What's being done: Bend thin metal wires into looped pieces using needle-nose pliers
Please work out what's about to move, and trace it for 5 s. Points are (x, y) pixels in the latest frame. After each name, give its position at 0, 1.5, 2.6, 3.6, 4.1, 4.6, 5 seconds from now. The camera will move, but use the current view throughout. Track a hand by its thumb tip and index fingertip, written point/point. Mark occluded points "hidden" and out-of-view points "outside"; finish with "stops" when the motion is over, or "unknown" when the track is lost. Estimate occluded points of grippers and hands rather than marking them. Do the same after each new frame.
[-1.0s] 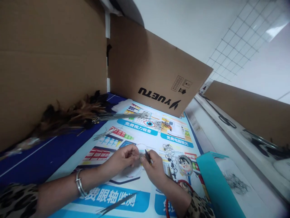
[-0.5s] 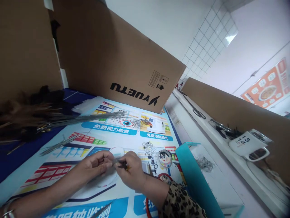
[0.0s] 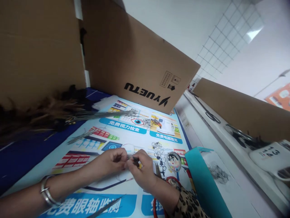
thin looped metal wire: (127, 159) (120, 159) (120, 158) (119, 159) stops
left hand: (128, 163)/(120, 164) (123, 151)/(119, 156) (125, 150)/(120, 160) (125, 151)/(119, 162) (126, 153)/(120, 159) (125, 151)/(117, 161) (123, 148)/(118, 161)
right hand: (130, 161)/(132, 163) (127, 164)/(137, 163) (128, 162)/(137, 160) (128, 164)/(138, 161) (129, 163)/(138, 161) (129, 163)/(138, 160) (128, 163)/(136, 164)

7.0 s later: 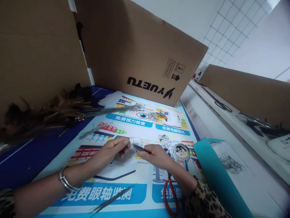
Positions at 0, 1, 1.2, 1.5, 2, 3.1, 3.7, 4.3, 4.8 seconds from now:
needle-nose pliers: (145, 150) (147, 146) (147, 146) (146, 145) (150, 140) (143, 152) (148, 151) (142, 155) (140, 154)
thin looped metal wire: (129, 150) (134, 153) (134, 155) (132, 153) (128, 149) (129, 146) (130, 145) (132, 160) (132, 158)
left hand: (129, 140)/(130, 149) (133, 148)/(133, 161) (133, 150)/(132, 162) (132, 150)/(130, 156) (125, 140)/(124, 146) (121, 137)/(116, 145) (123, 139)/(117, 148) (126, 154)/(125, 164) (128, 150)/(125, 161)
right hand: (137, 154)/(148, 159) (138, 150)/(140, 153) (137, 151)/(140, 153) (137, 151)/(139, 153) (143, 143)/(143, 147) (149, 151)/(148, 152) (141, 156)/(143, 157) (138, 162)/(140, 165) (136, 161)/(141, 163)

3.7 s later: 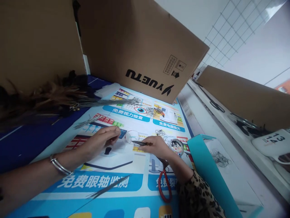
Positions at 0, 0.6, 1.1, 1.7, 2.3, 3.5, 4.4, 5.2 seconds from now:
needle-nose pliers: (145, 144) (140, 147) (138, 146) (142, 144) (145, 139) (138, 143) (140, 141) (141, 142)
thin looped metal wire: (128, 137) (131, 150) (130, 149) (129, 148) (130, 139) (125, 148) (129, 146) (128, 145)
left hand: (121, 131)/(115, 139) (125, 144)/(124, 154) (127, 141)/(124, 151) (127, 143)/(123, 152) (127, 140)/(126, 148) (129, 138)/(120, 151) (129, 141)/(123, 147) (127, 138)/(124, 143)
right hand: (138, 148)/(140, 149) (137, 152)/(138, 156) (134, 152)/(138, 154) (138, 148)/(146, 151) (140, 141)/(142, 143) (137, 144)/(141, 144) (137, 144)/(141, 142) (140, 142)/(141, 141)

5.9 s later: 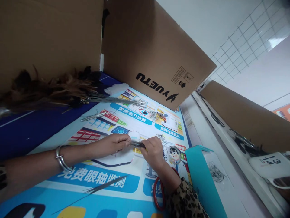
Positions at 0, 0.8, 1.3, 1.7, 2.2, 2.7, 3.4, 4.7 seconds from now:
right hand: (142, 145)/(142, 144) (140, 146)/(142, 145) (139, 146)/(141, 146) (138, 147)/(140, 146) (141, 144)/(142, 143) (141, 146)/(141, 144) (139, 146)/(141, 144) (138, 150)/(141, 149)

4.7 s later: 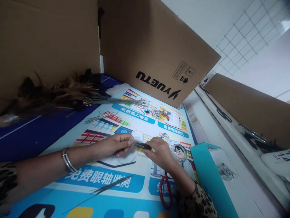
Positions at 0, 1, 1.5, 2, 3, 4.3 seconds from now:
thin looped metal wire: (130, 151) (133, 142) (135, 143) (135, 141) (134, 140) (134, 151)
left hand: (135, 141)/(130, 147) (132, 139)/(131, 144) (131, 140)/(131, 145) (130, 142)/(131, 146) (130, 142)/(131, 146) (133, 147)/(129, 154)
right hand: (142, 150)/(145, 149) (146, 145)/(148, 146) (148, 148)/(148, 149) (145, 147)/(148, 147) (144, 147)/(147, 145) (149, 148)/(148, 149)

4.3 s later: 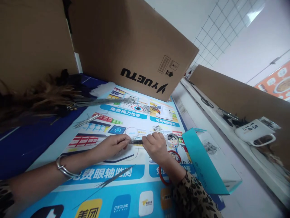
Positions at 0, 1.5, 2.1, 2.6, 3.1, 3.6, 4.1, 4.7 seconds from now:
thin looped metal wire: (131, 145) (129, 146) (130, 146) (132, 145) (132, 147) (133, 149) (132, 153) (131, 154)
left hand: (129, 141)/(127, 148) (129, 143)/(125, 147) (129, 143)/(125, 147) (129, 141)/(126, 145) (131, 143)/(127, 148) (130, 148)/(133, 145) (132, 149)/(131, 151) (132, 150)/(129, 153)
right hand: (145, 140)/(144, 141) (140, 143)/(143, 143) (139, 144)/(142, 143) (139, 143)/(139, 144) (137, 144)/(140, 147) (137, 143)/(142, 147) (136, 143)/(140, 147) (134, 145)/(138, 148)

